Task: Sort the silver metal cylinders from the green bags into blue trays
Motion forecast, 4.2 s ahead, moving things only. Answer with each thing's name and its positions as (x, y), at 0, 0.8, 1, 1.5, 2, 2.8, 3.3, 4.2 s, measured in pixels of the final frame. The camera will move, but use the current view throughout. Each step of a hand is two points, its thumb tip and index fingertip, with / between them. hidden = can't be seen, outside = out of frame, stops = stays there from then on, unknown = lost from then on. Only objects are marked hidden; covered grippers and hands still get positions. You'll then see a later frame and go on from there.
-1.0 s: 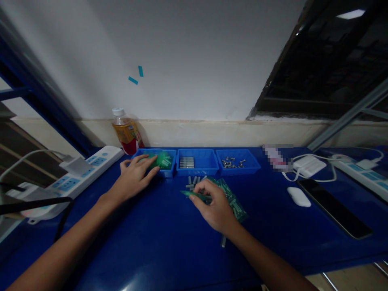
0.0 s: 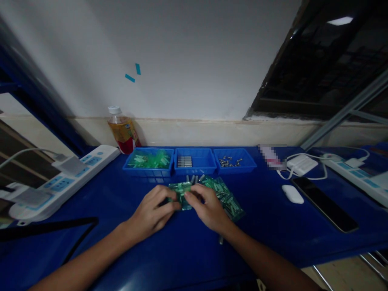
small green plastic bag: (181, 195) (150, 165) (144, 160) (140, 160) stops
silver metal cylinder: hidden hidden hidden hidden (185, 190) (185, 185) (186, 186) (204, 159)
right hand: (185, 194)/(186, 202) (185, 199)/(179, 193) (195, 188)/(189, 185) (217, 172)/(213, 170) (191, 193)/(188, 191) (187, 191)/(185, 185) (190, 187)/(187, 190) (208, 160)/(206, 157)

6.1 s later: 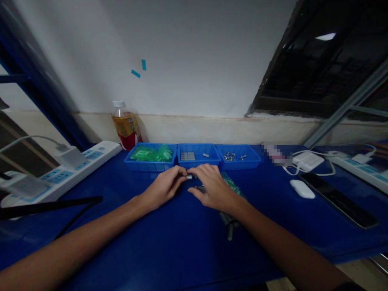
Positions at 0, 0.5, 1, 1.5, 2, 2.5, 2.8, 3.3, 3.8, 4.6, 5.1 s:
silver metal cylinder: (189, 177) (187, 180) (190, 178) (212, 158) hidden hidden hidden hidden hidden hidden hidden
short silver metal piece: hidden hidden hidden hidden (187, 183) (187, 178) (187, 178) (187, 178) (227, 152) hidden hidden
silver metal cylinder: hidden hidden hidden hidden hidden hidden hidden hidden (192, 188) (191, 178) (190, 177)
left hand: (185, 179)/(186, 178) (183, 179)/(186, 178) (185, 180)/(188, 181) (191, 193)/(196, 189) (188, 184)/(187, 185) (185, 183)/(187, 174) (186, 184)/(188, 179) (188, 184)/(191, 180) (189, 189)/(193, 187) (186, 179)/(187, 178) (185, 179)/(186, 178)
right hand: (190, 187)/(187, 175) (190, 183)/(190, 182) (191, 181)/(192, 178) (212, 159)/(212, 160) (191, 185)/(189, 179) (190, 183)/(190, 184) (190, 180)/(192, 183) (193, 177)/(191, 177) (228, 151)/(228, 154) (189, 182)/(189, 177) (190, 181)/(188, 178)

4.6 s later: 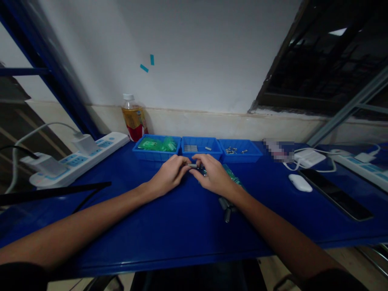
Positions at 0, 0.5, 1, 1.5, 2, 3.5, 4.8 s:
silver metal cylinder: (193, 166) (192, 164) (209, 144) (198, 145) hidden hidden hidden
silver metal cylinder: hidden hidden hidden (188, 169) (192, 169) (205, 145) hidden
left hand: (188, 166)/(189, 166) (187, 166)/(188, 165) (195, 180)/(204, 168) (188, 172)/(189, 171) (188, 170)/(189, 170) (199, 183)/(200, 171) (192, 166)/(192, 172)
right hand: (191, 168)/(191, 164) (192, 168)/(190, 165) (210, 144)/(209, 144) (202, 145)/(200, 144) (197, 171)/(195, 165) (206, 147)/(207, 148) (194, 171)/(193, 170)

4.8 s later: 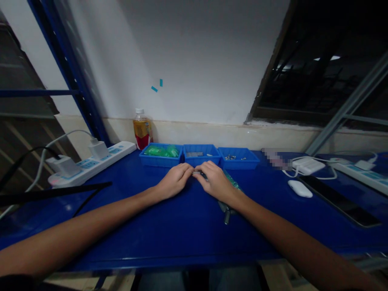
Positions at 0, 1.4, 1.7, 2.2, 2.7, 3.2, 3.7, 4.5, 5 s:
small green plastic bag: hidden hidden hidden hidden hidden hidden (215, 178) (206, 176) (200, 169)
silver metal cylinder: (195, 170) (196, 168) (206, 150) hidden hidden hidden hidden hidden hidden
silver metal cylinder: hidden hidden hidden (198, 180) (197, 170) (198, 173) (203, 152) hidden hidden
left hand: (193, 169)/(193, 175) (193, 169)/(194, 167) (200, 191)/(211, 177) (194, 181)/(198, 180) (197, 173)/(197, 168) (195, 169)/(193, 176) (202, 189)/(210, 182) (199, 183)/(196, 183) (196, 167)/(194, 176)
right hand: (195, 173)/(194, 173) (197, 170)/(196, 168) (206, 152)/(207, 153) (202, 150)/(201, 150) (200, 175)/(198, 177) (198, 177)/(196, 174) (206, 152)/(205, 153) (207, 179)/(205, 170) (209, 174)/(205, 176)

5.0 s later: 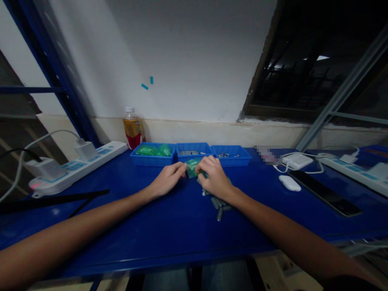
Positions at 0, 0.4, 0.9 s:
small green plastic bag: (192, 168) (192, 167) (170, 142)
left hand: (188, 166)/(186, 175) (187, 176)/(189, 175) (193, 187)/(197, 178)
right hand: (202, 172)/(197, 174) (195, 163)/(191, 166) (172, 137)/(171, 136)

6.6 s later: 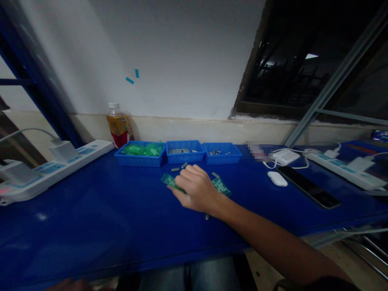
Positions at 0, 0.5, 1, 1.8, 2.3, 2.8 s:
small green plastic bag: (172, 183) (165, 179) (177, 172) (173, 168) (151, 138) (154, 146)
right hand: (172, 187)/(180, 189) (173, 181)/(176, 183) (186, 170)/(180, 170) (188, 170)/(176, 164) (186, 173)/(177, 164) (185, 171)/(180, 167)

